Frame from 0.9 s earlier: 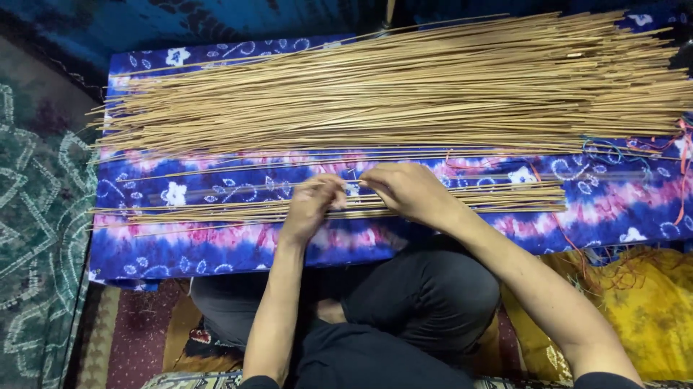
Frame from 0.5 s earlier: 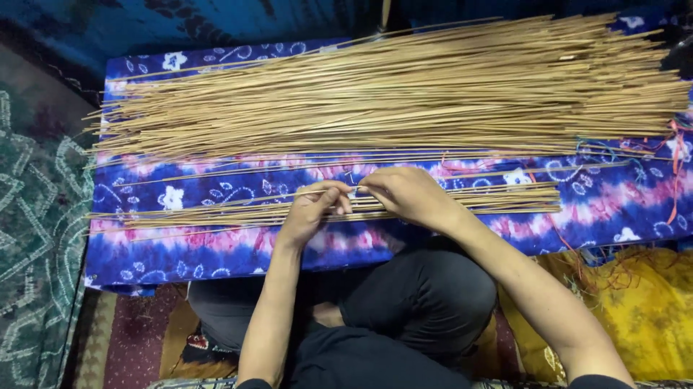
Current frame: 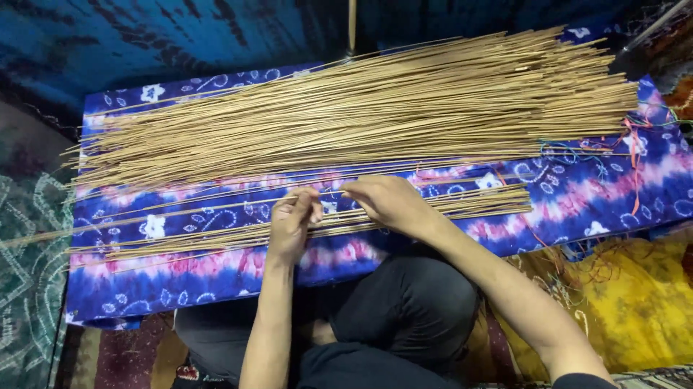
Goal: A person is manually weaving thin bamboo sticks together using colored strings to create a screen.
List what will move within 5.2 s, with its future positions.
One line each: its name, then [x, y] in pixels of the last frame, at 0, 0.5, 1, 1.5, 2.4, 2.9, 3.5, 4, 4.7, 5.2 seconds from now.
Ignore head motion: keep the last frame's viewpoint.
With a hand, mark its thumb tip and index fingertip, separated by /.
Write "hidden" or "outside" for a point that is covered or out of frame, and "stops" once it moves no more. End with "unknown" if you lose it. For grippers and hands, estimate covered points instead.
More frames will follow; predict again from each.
single thin bamboo stick: [135, 219] [135, 232] [133, 257] [132, 209] [124, 245] [130, 211] [143, 217] [149, 216] [153, 201] [180, 212]
left hand: [305, 192]/[318, 193] [326, 198]/[336, 199] [328, 196]/[340, 196] [326, 187]/[340, 186] [335, 192]/[348, 189] [327, 188]/[339, 187] [336, 190]/[348, 192] [318, 179]/[343, 164] [338, 178]/[347, 173] [337, 187]/[341, 183]
right hand: [351, 196]/[344, 193] [354, 199]/[346, 196] [353, 194]/[347, 194] [356, 189]/[349, 188] [356, 190]/[356, 188] [362, 191]/[356, 195] [365, 179]/[371, 207] [365, 175]/[355, 179] [366, 179]/[359, 175] [386, 183]/[379, 181]

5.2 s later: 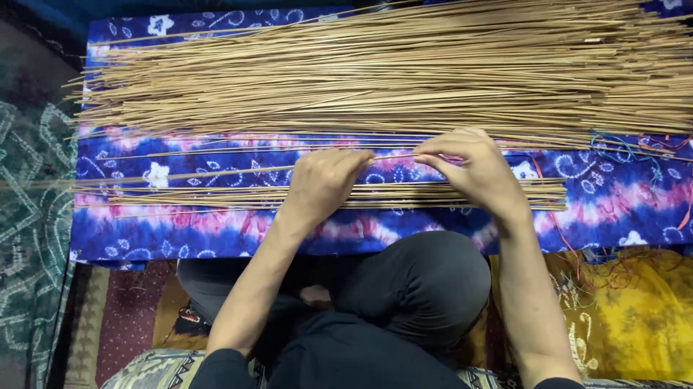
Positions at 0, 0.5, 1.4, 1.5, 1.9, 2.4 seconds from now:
single thin bamboo stick: [189, 175] [193, 166] [345, 167] [341, 173] [373, 163] [358, 175]
left hand: [365, 159]/[371, 155] [367, 163]/[373, 159] [351, 169]/[361, 168] [353, 176]/[361, 174] [347, 166]/[355, 161] [358, 180]/[368, 177]
right hand: [422, 160]/[415, 157] [405, 158]/[398, 160] [409, 172]/[413, 172] [411, 174]/[415, 176] [417, 169]/[412, 169] [405, 175]/[401, 174]

